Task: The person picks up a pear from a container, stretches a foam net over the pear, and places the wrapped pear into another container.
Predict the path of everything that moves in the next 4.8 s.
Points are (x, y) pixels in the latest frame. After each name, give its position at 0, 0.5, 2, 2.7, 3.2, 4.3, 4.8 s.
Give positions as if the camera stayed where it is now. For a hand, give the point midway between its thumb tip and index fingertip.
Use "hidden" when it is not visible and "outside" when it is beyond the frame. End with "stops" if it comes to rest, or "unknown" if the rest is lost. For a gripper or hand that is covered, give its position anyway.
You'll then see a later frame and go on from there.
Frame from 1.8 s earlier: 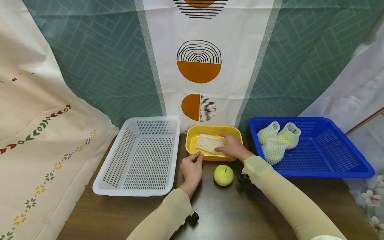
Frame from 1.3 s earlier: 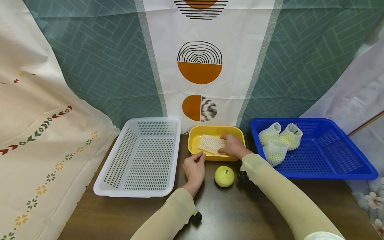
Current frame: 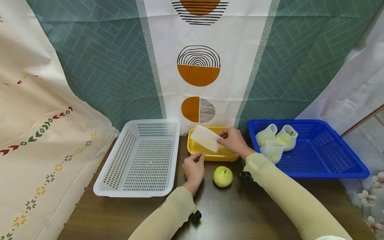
white foam net sleeve: (206, 138) (201, 129) (207, 123) (204, 144) (206, 149) (211, 146) (219, 146)
left hand: (201, 153) (202, 148) (202, 138) (201, 139) (204, 138) (201, 139) (207, 143)
right hand: (216, 138) (213, 134) (209, 135) (208, 142) (207, 139) (216, 141) (217, 143)

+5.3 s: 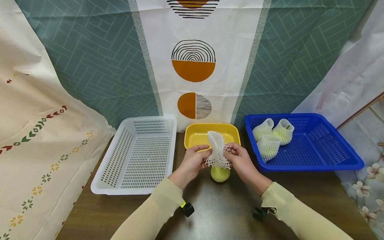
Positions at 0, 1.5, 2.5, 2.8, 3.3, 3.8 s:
white foam net sleeve: (217, 151) (221, 167) (220, 166) (220, 166) (220, 167) (216, 166)
left hand: (210, 149) (206, 158) (211, 167) (211, 167) (208, 166) (212, 170)
right hand: (221, 150) (230, 161) (221, 170) stops

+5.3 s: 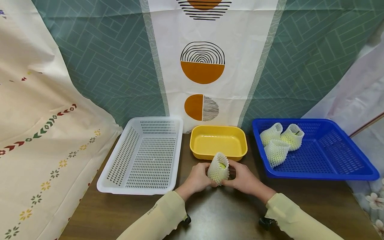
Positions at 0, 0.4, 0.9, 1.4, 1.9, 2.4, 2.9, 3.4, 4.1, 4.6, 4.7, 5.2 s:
white foam net sleeve: (218, 169) (219, 169) (219, 170) (221, 164) (219, 140) (218, 136) (216, 136) (215, 135) (213, 130) (211, 130) (211, 130) (209, 128)
yellow-green pear: (218, 171) (219, 171) (219, 172) (221, 167) (219, 145) (217, 141) (216, 140) (215, 139) (214, 133) (211, 133) (211, 133) (209, 131)
left hand: (215, 177) (216, 171) (216, 175) (218, 170) (209, 143) (205, 140) (203, 140) (203, 142) (201, 133) (204, 135) (204, 135) (199, 134)
right hand: (219, 172) (217, 172) (216, 175) (220, 168) (222, 139) (220, 137) (220, 138) (219, 138) (219, 135) (215, 138) (214, 138) (216, 134)

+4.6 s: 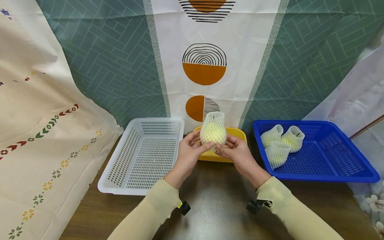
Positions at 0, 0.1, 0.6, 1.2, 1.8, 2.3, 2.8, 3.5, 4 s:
white foam net sleeve: (213, 131) (213, 131) (210, 129) (211, 130) (218, 134) (237, 132) (269, 123) (311, 121) (321, 133)
yellow-green pear: (213, 134) (213, 134) (210, 132) (211, 132) (218, 135) (236, 134) (268, 125) (308, 124) (318, 136)
left hand: (206, 136) (206, 136) (201, 135) (203, 133) (208, 137) (226, 136) (252, 139) (266, 160) (265, 159)
right hand: (216, 139) (216, 139) (218, 135) (216, 134) (215, 138) (233, 136) (264, 127) (304, 125) (314, 135)

